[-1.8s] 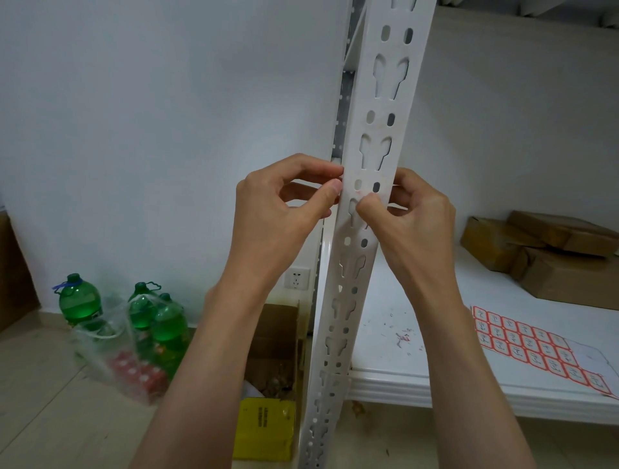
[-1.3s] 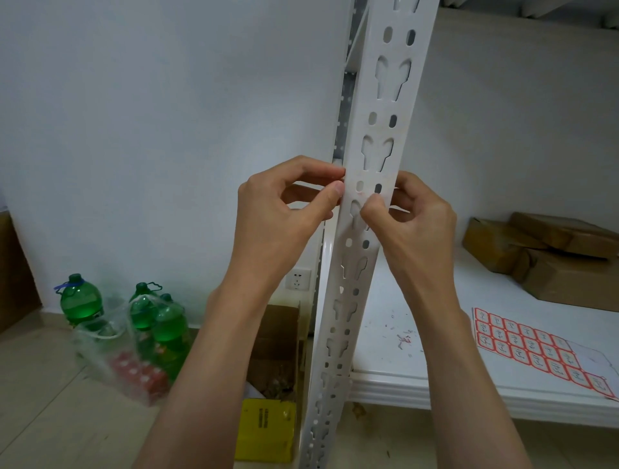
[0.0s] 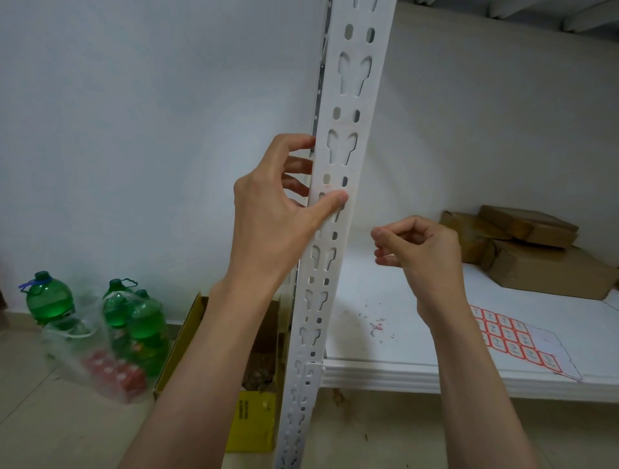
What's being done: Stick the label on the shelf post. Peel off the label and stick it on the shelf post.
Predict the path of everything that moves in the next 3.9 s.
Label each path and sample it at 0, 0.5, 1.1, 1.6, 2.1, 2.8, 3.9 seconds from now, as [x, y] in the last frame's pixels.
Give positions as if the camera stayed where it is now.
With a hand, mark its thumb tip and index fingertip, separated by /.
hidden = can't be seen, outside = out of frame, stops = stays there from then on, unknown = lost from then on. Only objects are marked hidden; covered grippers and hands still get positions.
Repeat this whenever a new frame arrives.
left hand: [352, 184]/[315, 138] [338, 179]/[313, 136] [283, 154]/[294, 187] [335, 179]/[330, 165] [329, 179]/[327, 164] [272, 150]/[286, 168] [482, 343]/[463, 348]
right hand: [377, 230]/[379, 234] [347, 180]/[354, 166] [394, 180]/[368, 189] [353, 177]/[343, 166] [352, 178]/[341, 169] [382, 182]/[363, 170] [542, 338]/[545, 336]

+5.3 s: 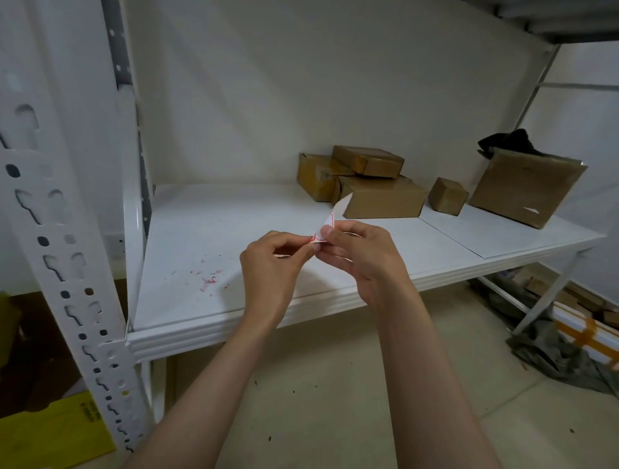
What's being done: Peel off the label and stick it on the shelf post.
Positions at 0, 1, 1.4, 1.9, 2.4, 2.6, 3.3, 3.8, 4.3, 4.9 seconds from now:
sheet of red-bordered labels: [334, 215] [343, 213] [328, 210] [329, 214] [337, 202] [334, 198] [344, 282] [342, 251] [301, 252] [301, 252]
red-bordered label marked 15-3: hidden hidden hidden hidden [329, 229] [326, 225] [323, 225] [319, 228] [304, 224] [262, 180]
left hand: [317, 241]/[313, 235] [323, 240]/[321, 233] [325, 242]/[321, 236] [327, 243]/[324, 240] [324, 239]/[324, 239] [324, 236]/[321, 237] [307, 227]/[304, 227] [303, 230]/[301, 224] [296, 222]/[300, 214] [258, 200]/[239, 246]
right hand: [324, 231]/[324, 233] [329, 243]/[328, 237] [332, 242]/[328, 235] [325, 243]/[332, 244] [326, 241]/[331, 240] [328, 238]/[337, 241] [380, 246]/[380, 250] [376, 249]/[381, 256] [305, 222]/[297, 224] [271, 180]/[263, 173]

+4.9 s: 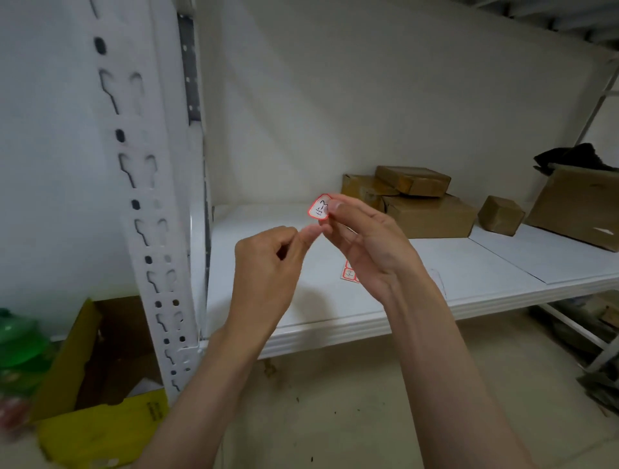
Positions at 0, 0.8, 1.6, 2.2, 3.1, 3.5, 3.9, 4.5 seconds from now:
red-bordered label marked 15-3: [320, 207] [134, 155] [110, 133] [116, 135] [124, 136] [135, 137] [132, 137] [137, 137]
left hand: [319, 225]/[299, 267] [122, 148]/[116, 136] [95, 119]/[89, 117] [101, 123]/[95, 121] [120, 115]/[83, 91] [117, 110]/[123, 107] [112, 114]/[126, 113] [128, 127]/[129, 114]
right hand: [329, 206]/[320, 200] [162, 159]/[159, 156] [140, 128]/[142, 126] [142, 128]/[145, 127] [155, 120]/[176, 119] [146, 119]/[155, 125] [131, 128]/[150, 125] [138, 139]/[156, 127]

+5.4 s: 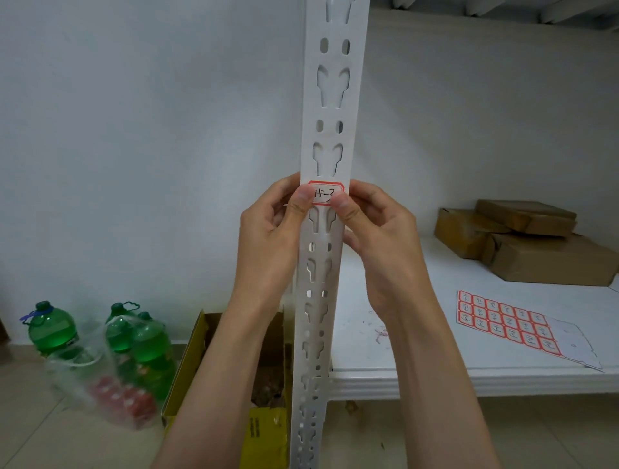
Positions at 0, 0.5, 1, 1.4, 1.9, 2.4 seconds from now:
right hand: [334, 192]/[334, 182] [308, 195]/[329, 182] [320, 172]/[333, 185] [333, 169]/[331, 187] [338, 180]/[330, 186] [332, 193]/[335, 182]

